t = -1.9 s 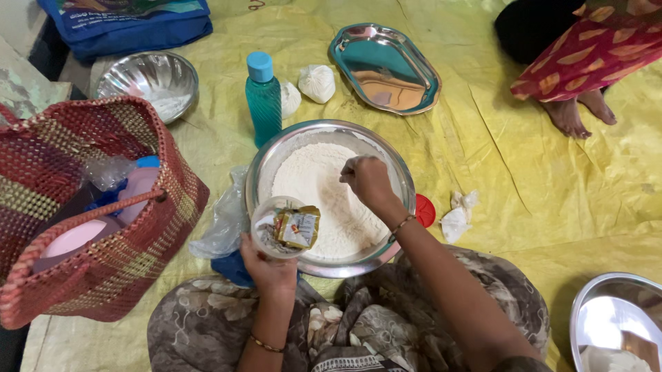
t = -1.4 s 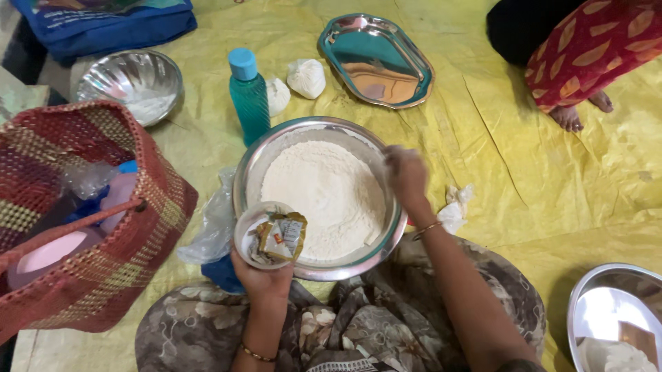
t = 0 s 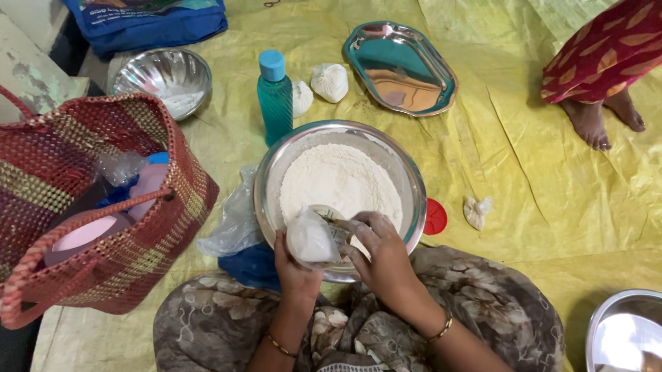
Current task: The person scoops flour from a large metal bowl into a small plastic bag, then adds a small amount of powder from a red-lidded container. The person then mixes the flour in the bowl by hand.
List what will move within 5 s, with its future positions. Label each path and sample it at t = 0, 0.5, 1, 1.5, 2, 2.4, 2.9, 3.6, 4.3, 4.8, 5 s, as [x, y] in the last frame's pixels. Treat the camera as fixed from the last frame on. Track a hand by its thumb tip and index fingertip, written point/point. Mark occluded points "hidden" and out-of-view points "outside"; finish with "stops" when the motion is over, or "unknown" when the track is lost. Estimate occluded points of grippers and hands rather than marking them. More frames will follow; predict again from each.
small clear plastic jar: [320, 240] [317, 239] [311, 236] [313, 237] [321, 237] [313, 245] [316, 248] [315, 247] [306, 238] [457, 168] [455, 197]
red jar lid: [432, 217] [432, 217] [431, 216] [431, 216] [386, 171] [334, 233] [332, 238] [332, 240] [334, 230] [474, 158] [462, 187]
left hand: [277, 235]/[299, 218] [275, 233]/[296, 219] [271, 232]/[294, 215] [275, 234]/[296, 216] [280, 233]/[303, 216] [285, 233]/[309, 220] [290, 233]/[321, 220] [294, 238]/[318, 225] [285, 243]/[292, 218] [332, 238]/[316, 215] [339, 240]/[325, 217]
right hand: [344, 252]/[343, 231] [346, 253]/[340, 247] [397, 197]/[399, 188] [425, 229]/[444, 225] [406, 186]/[409, 171] [336, 267]/[333, 232] [326, 281]/[312, 233] [323, 270]/[313, 229] [316, 253]/[318, 210] [443, 165]/[472, 140] [440, 202]/[460, 177]

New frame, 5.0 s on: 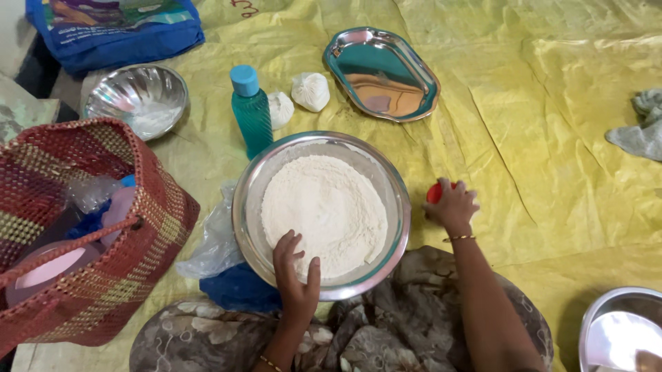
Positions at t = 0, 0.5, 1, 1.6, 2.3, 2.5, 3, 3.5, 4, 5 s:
clear plastic bag of pale yellow powder: hidden hidden [482, 177] [329, 257] [319, 260] [319, 259] [315, 269] [316, 265] [339, 244] [330, 251]
left hand: [316, 258]/[299, 236] [315, 256]/[306, 236] [307, 260]/[303, 243] [322, 254]/[320, 235] [316, 249]/[310, 238] [314, 245]/[306, 236] [304, 248]/[301, 234] [309, 252]/[312, 240] [329, 258]/[318, 240] [304, 256]/[308, 252]
right hand: [423, 208]/[441, 182] [460, 208]/[466, 190] [472, 167]/[498, 170] [333, 256]/[331, 225] [325, 251]/[326, 240] [327, 250]/[328, 242] [325, 258]/[327, 251] [322, 250]/[328, 237] [380, 222]/[374, 215] [336, 241]/[332, 230]

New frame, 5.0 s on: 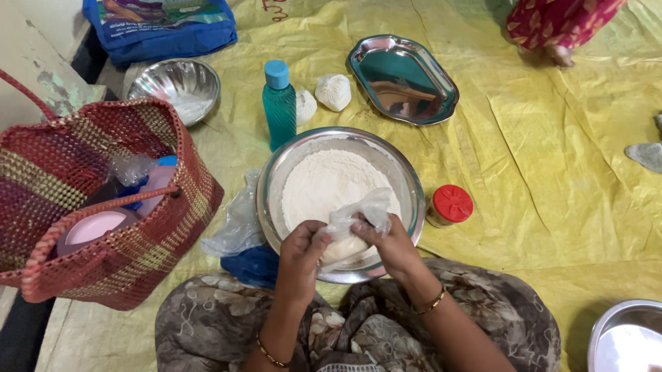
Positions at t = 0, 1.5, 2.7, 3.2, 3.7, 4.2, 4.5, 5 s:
clear plastic bag of pale yellow powder: [351, 231] [335, 244] [319, 273] [325, 288] [312, 257] [373, 241] [358, 249] [343, 257]
left hand: [326, 234]/[330, 232] [322, 239]/[317, 230] [316, 258]/[317, 251] [318, 255]/[316, 253] [358, 296]/[353, 287] [274, 240]/[271, 221] [291, 236]/[313, 214] [329, 244]/[299, 222]
right hand: [356, 225]/[352, 216] [355, 232]/[354, 225] [329, 283]/[333, 244] [349, 284]/[328, 270] [306, 251]/[303, 237] [330, 268]/[341, 200] [343, 251]/[331, 233] [320, 263]/[321, 242]

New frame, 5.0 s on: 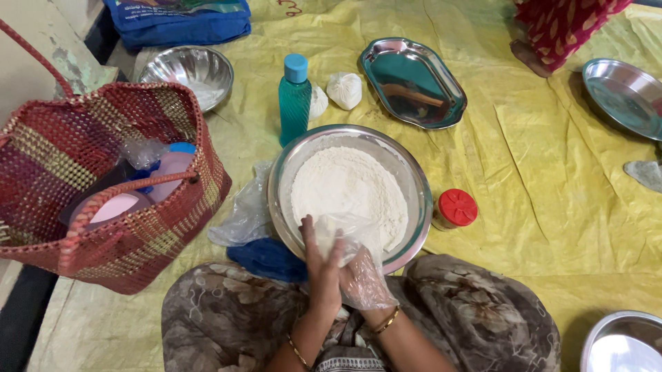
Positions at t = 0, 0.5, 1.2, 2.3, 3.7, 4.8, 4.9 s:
clear plastic bag of pale yellow powder: [351, 253] [340, 242] [326, 230] [245, 210] [250, 198] [245, 210] [247, 214]
left hand: [338, 240]/[309, 217] [285, 234]/[305, 215] [283, 239]/[295, 223] [229, 229]/[236, 225] [274, 199]/[270, 198] [222, 216]/[219, 220] [213, 224]/[208, 230]
right hand: [328, 258]/[330, 238] [330, 239]/[330, 208] [362, 222]/[348, 212] [395, 200]/[383, 189] [390, 204]/[377, 196] [391, 167]/[382, 164] [397, 157]/[381, 150]

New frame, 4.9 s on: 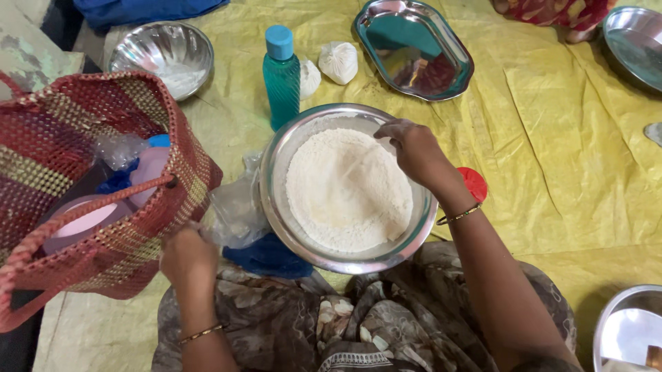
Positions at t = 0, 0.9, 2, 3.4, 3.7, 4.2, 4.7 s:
clear plastic bag of pale yellow powder: [238, 212] [231, 212] [238, 194] [246, 217] [253, 213] [291, 223] [322, 231]
left hand: [202, 226]/[198, 233] [210, 239]/[202, 237] [262, 191]/[243, 192] [246, 216]/[241, 216] [258, 232]/[257, 224] [227, 207]/[260, 184] [306, 216]/[305, 200]
right hand: [396, 143]/[378, 136] [344, 180]/[343, 178] [331, 185]/[330, 186] [241, 239]/[238, 235] [241, 225]/[238, 196] [273, 230]/[252, 197] [303, 217]/[296, 206]

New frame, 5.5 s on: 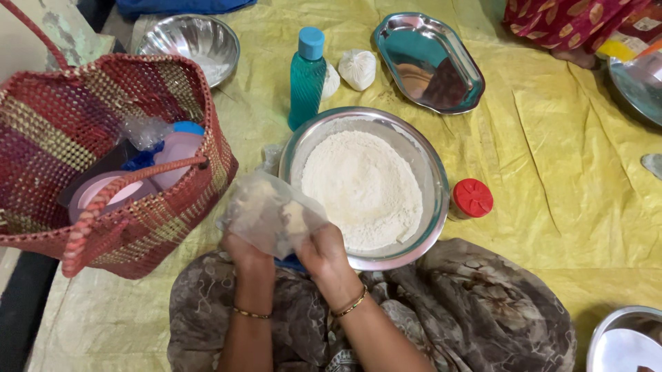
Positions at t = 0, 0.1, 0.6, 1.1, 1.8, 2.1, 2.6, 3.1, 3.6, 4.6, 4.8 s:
left hand: [233, 211]/[246, 191] [233, 209]/[246, 189] [223, 210]/[234, 188] stops
right hand: [307, 217]/[292, 202] [308, 207]/[292, 195] [375, 185]/[358, 180] [370, 168]/[365, 160] [409, 143]/[405, 135] [406, 173]/[403, 162] [369, 177]/[370, 176] [369, 166]/[367, 167] [469, 163]/[469, 161] [418, 205]/[424, 199] [443, 178]/[446, 179]

